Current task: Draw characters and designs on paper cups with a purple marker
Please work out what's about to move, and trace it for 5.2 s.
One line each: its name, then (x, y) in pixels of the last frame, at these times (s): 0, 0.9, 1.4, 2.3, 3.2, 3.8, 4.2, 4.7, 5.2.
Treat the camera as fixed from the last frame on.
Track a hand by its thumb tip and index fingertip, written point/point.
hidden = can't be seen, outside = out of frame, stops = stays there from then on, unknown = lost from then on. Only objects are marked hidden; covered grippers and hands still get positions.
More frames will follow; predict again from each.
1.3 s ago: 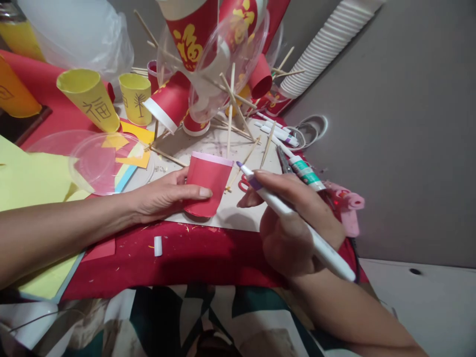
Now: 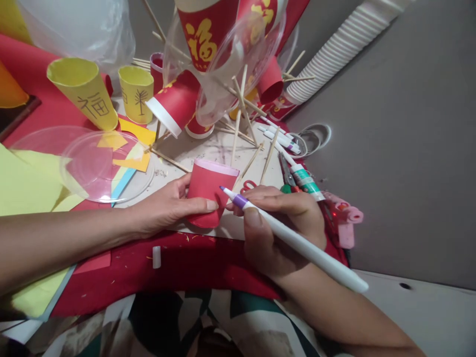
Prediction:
white marker with purple tip: (292, 238) (282, 239) (277, 238) (276, 236) (279, 241) (281, 246) (279, 247) (284, 243) (271, 243)
right hand: (241, 209)/(247, 208) (237, 207)/(239, 208) (234, 205)/(236, 210) (234, 205)/(236, 207) (236, 206)/(236, 210) (233, 213)/(233, 204) (230, 214)/(230, 207) (235, 212)/(240, 211) (229, 210)/(232, 214)

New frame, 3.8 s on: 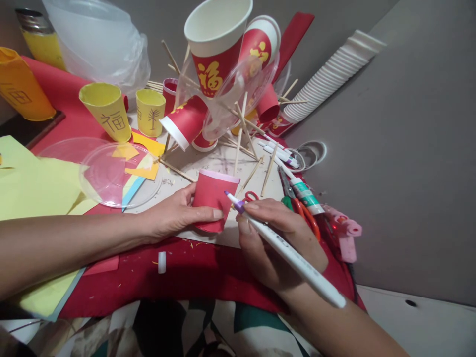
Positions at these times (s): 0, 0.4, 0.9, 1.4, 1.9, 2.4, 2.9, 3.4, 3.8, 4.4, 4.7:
white marker with purple tip: (283, 249) (282, 249) (286, 247) (274, 247) (270, 242) (277, 241) (288, 240) (288, 240) (279, 242) (299, 248) (290, 246)
left hand: (231, 215)/(223, 195) (235, 217)/(226, 191) (232, 220)/(228, 193) (232, 225)/(226, 194) (229, 226)/(227, 195) (231, 226)/(228, 195) (233, 216)/(229, 195) (233, 221)/(228, 194) (231, 228)/(226, 195) (233, 219)/(226, 196) (232, 222)/(228, 196)
right hand: (238, 220)/(239, 210) (236, 220)/(237, 212) (240, 219)/(246, 216) (234, 216)/(238, 219) (232, 214)/(234, 214) (237, 213)/(239, 213) (242, 211)/(247, 211) (243, 211)/(246, 213) (236, 216)/(240, 219) (250, 216)/(252, 219) (247, 217)/(247, 221)

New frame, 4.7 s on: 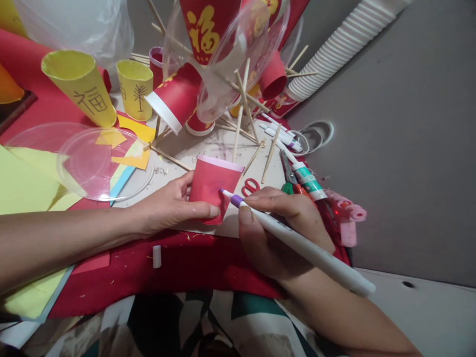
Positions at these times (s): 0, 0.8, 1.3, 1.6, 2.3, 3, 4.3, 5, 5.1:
red paper-wrapped cup with pale pink rim: (213, 188) (214, 188) (214, 189) (215, 189) (215, 189) (212, 185) (224, 198) (224, 214) (222, 211)
white marker with purple tip: (295, 241) (288, 235) (289, 239) (291, 241) (290, 239) (304, 225) (292, 187) (295, 201) (290, 199)
left hand: (229, 213)/(225, 185) (223, 212)/(223, 184) (224, 218)/(222, 183) (227, 216)/(223, 183) (229, 222)/(222, 182) (222, 214)/(223, 181) (227, 218)/(225, 176) (233, 198)/(244, 190) (228, 190)/(242, 193)
right hand: (245, 208)/(246, 214) (237, 208)/(239, 210) (237, 212)/(239, 222) (235, 215)/(237, 224) (234, 215)/(237, 226) (251, 203)/(256, 194) (255, 173)/(250, 160) (255, 188)/(256, 172) (254, 184)/(252, 167)

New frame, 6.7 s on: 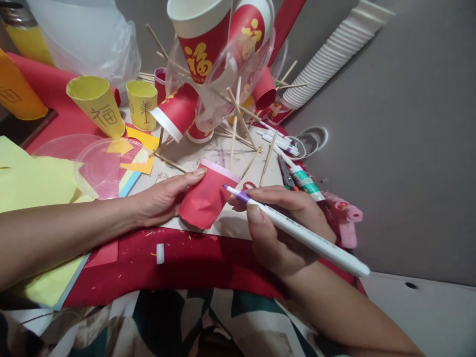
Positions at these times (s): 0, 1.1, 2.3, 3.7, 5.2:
white marker with purple tip: (295, 229) (286, 234) (289, 231) (286, 239) (287, 235)
right hand: (243, 208)/(249, 195) (239, 205)/(242, 204) stops

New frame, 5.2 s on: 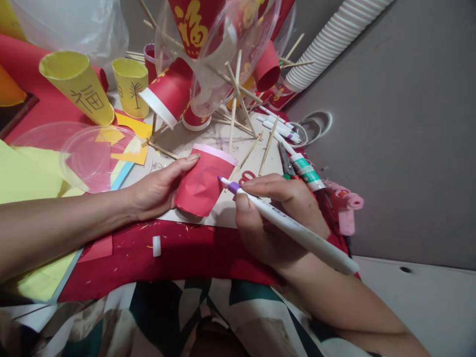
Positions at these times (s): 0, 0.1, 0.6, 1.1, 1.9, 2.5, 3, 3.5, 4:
white marker with purple tip: (288, 225) (289, 224) (292, 221) (278, 237) (270, 231) (271, 237) (284, 234) (273, 227) (280, 228)
right hand: (239, 195)/(240, 196) (238, 195)/(239, 197) (242, 193)/(244, 196) (231, 203)/(224, 206) (229, 201)/(224, 206) (225, 211)/(226, 215) (238, 202)/(232, 204) (230, 200)/(227, 205) (233, 202)/(234, 203)

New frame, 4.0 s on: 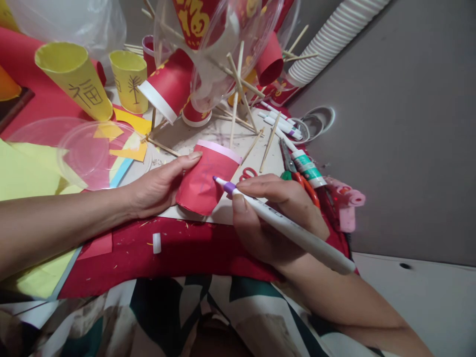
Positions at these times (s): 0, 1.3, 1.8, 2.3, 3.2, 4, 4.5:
white marker with purple tip: (283, 225) (297, 219) (294, 217) (289, 226) (279, 226) (278, 227) (275, 231)
left hand: (204, 153)/(220, 166) (201, 148)/(212, 160) (198, 148)/(210, 162) (197, 146)/(207, 159) (199, 150)/(210, 159) (196, 150)/(209, 158) (198, 147)/(205, 159)
right hand: (235, 199)/(235, 200) (240, 191)/(242, 194) (243, 188)/(245, 190) (236, 197)/(237, 204) (232, 198)/(232, 202) (231, 195)/(230, 198) (230, 205)/(230, 207)

